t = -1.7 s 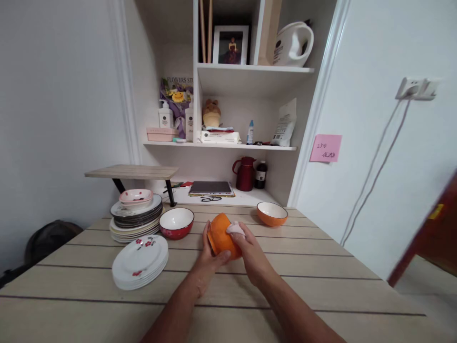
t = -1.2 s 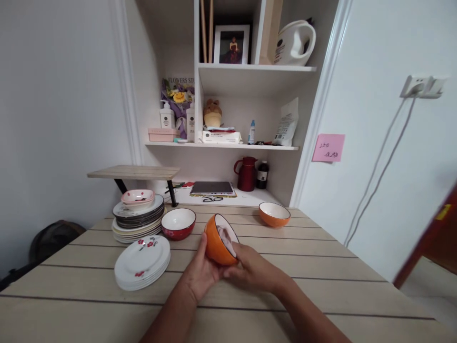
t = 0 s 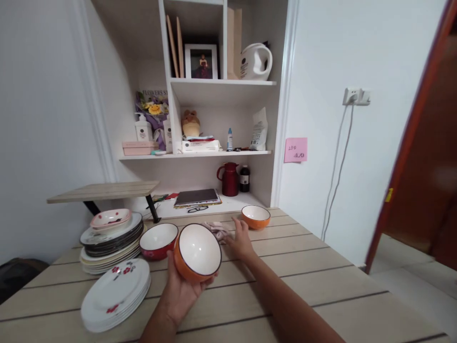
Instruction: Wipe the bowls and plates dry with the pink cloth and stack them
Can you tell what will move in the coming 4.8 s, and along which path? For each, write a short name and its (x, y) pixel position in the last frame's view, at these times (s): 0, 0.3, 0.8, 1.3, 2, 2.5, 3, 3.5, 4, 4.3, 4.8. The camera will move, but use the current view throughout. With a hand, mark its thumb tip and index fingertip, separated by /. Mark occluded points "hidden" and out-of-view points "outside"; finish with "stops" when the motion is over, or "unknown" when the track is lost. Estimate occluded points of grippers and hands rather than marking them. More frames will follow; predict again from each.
orange bowl with white interior: (198, 253) (197, 251) (201, 253) (206, 259) (210, 256) (197, 254) (202, 253) (199, 253) (202, 255) (208, 255) (203, 255)
pale pink cloth: (219, 231) (211, 228) (195, 241) (202, 272) (225, 242) (194, 271) (212, 251) (193, 268) (213, 249) (221, 242) (198, 269)
left hand: (175, 250)/(203, 244) (177, 247)/(203, 245) (184, 246)/(208, 247) (187, 248)/(211, 250) (210, 263)/(189, 234) (181, 249)/(200, 247) (198, 253)/(186, 236) (178, 249)/(202, 248) (198, 253)/(187, 235) (210, 270)/(194, 234) (186, 248)/(210, 250)
right hand: (226, 240)/(231, 219) (209, 239)/(209, 235) (207, 247)/(204, 251) (200, 305)/(188, 267) (216, 241)/(216, 239) (192, 289)/(186, 263) (203, 259)/(203, 242) (187, 290)/(186, 256) (204, 260)/(204, 242) (216, 244)/(214, 236) (194, 280)/(191, 270)

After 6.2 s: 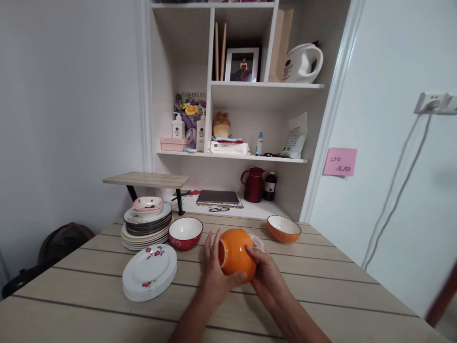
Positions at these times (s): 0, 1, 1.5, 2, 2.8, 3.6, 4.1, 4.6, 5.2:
orange bowl with white interior: (237, 254) (237, 257) (229, 251) (226, 252) (226, 254) (242, 258) (228, 252) (235, 260) (232, 255)
pale pink cloth: (258, 244) (258, 248) (246, 256) (238, 260) (234, 270) (259, 246) (237, 262) (253, 252) (250, 256)
left hand: (244, 272)/(219, 233) (237, 266)/(220, 236) (219, 250)/(226, 238) (217, 244)/(234, 250) (210, 244)/(226, 243) (248, 281)/(231, 238) (215, 245)/(222, 239) (220, 248)/(226, 238) (229, 262)/(222, 234)
right hand: (248, 246)/(245, 236) (243, 247)/(242, 240) (230, 267)/(228, 241) (228, 270)/(223, 257) (221, 281)/(218, 253) (249, 244)/(246, 237) (223, 278)/(221, 249) (240, 252)/(235, 244) (238, 263)/(234, 238)

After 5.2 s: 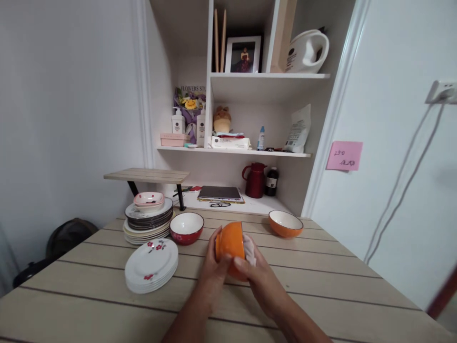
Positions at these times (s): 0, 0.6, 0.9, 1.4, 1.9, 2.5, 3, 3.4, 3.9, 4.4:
orange bowl with white interior: (232, 249) (239, 246) (239, 252) (223, 247) (234, 247) (228, 249) (235, 254) (235, 250) (230, 254) (238, 250)
pale pink cloth: (249, 250) (261, 240) (261, 240) (231, 264) (254, 247) (237, 264) (253, 247) (253, 241) (230, 266) (258, 243)
left hand: (229, 256)/(222, 229) (239, 262)/(221, 229) (245, 272)/(220, 228) (205, 237)/(225, 239) (230, 248)/(223, 229) (213, 238)/(228, 238) unknown
right hand: (238, 256)/(233, 233) (248, 239)/(243, 230) (253, 235)/(248, 232) (217, 281)/(215, 248) (240, 245)/(237, 238) (222, 276)/(219, 248) (239, 248)/(236, 239) (247, 244)/(238, 233) (220, 291)/(215, 255) (247, 241)/(241, 231)

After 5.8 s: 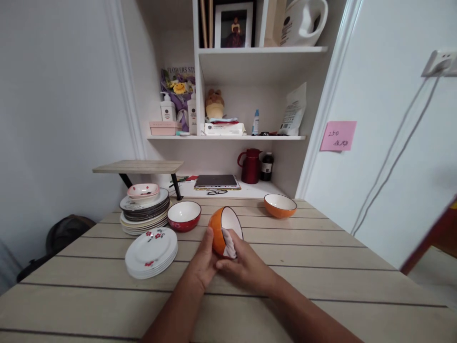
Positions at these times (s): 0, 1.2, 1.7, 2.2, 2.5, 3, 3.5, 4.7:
orange bowl with white interior: (225, 232) (225, 234) (232, 236) (225, 237) (239, 233) (225, 228) (232, 236) (236, 236)
pale pink cloth: (228, 244) (230, 246) (246, 227) (233, 245) (258, 220) (236, 239) (250, 228) (253, 226)
left hand: (211, 225)/(226, 224) (206, 223)/(232, 232) (232, 239)/(220, 216) (208, 224)/(234, 232) (242, 254)/(219, 218) (215, 231)/(228, 222) (239, 243)/(210, 213) (242, 252)/(222, 215)
right hand: (219, 262)/(215, 237) (218, 266)/(215, 247) (237, 230)/(229, 221) (220, 265)/(219, 250) (252, 217)/(246, 216) (224, 261)/(220, 231) (236, 231)/(234, 218) (241, 228)/(239, 215)

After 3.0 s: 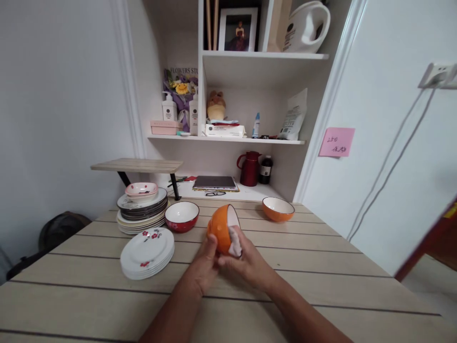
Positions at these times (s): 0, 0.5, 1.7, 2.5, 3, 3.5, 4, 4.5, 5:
orange bowl with white interior: (224, 230) (230, 238) (234, 238) (230, 239) (222, 236) (225, 235) (225, 232) (241, 228) (249, 244)
pale pink cloth: (234, 241) (248, 230) (251, 229) (247, 230) (235, 239) (241, 234) (238, 232) (260, 220) (263, 216)
left hand: (214, 232)/(226, 224) (237, 245)/(209, 214) (240, 254)/(220, 216) (230, 238)/(215, 217) (213, 226)/(215, 219) unknown
right hand: (221, 263)/(218, 232) (235, 233)/(233, 219) (240, 230)/(237, 216) (235, 235)/(232, 221) (227, 249)/(221, 227) (228, 244)/(226, 226) (227, 252)/(223, 230) (245, 225)/(245, 221) (272, 209)/(261, 221)

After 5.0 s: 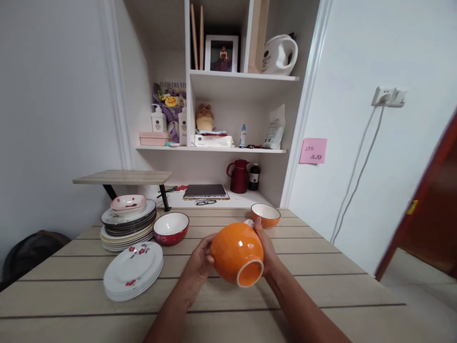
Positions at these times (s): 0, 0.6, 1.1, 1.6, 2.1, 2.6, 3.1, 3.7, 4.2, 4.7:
orange bowl with white interior: (237, 253) (237, 265) (223, 246) (222, 249) (220, 252) (189, 250) (218, 252) (226, 250) (230, 253) (230, 245)
pale pink cloth: (249, 224) (236, 230) (215, 244) (207, 236) (240, 244) (199, 242) (228, 229) (246, 231) (226, 242) (229, 234)
left hand: (213, 253)/(218, 239) (238, 283)/(243, 267) (225, 253)/(223, 242) unknown
right hand: (257, 216)/(248, 229) (245, 223)/(243, 230) (220, 266)/(207, 258) (205, 255)/(198, 250) (236, 229)/(226, 230) (201, 269)/(187, 258) (229, 236)/(222, 230) (246, 226)/(246, 219) (229, 239)/(226, 243) (222, 260)/(219, 249)

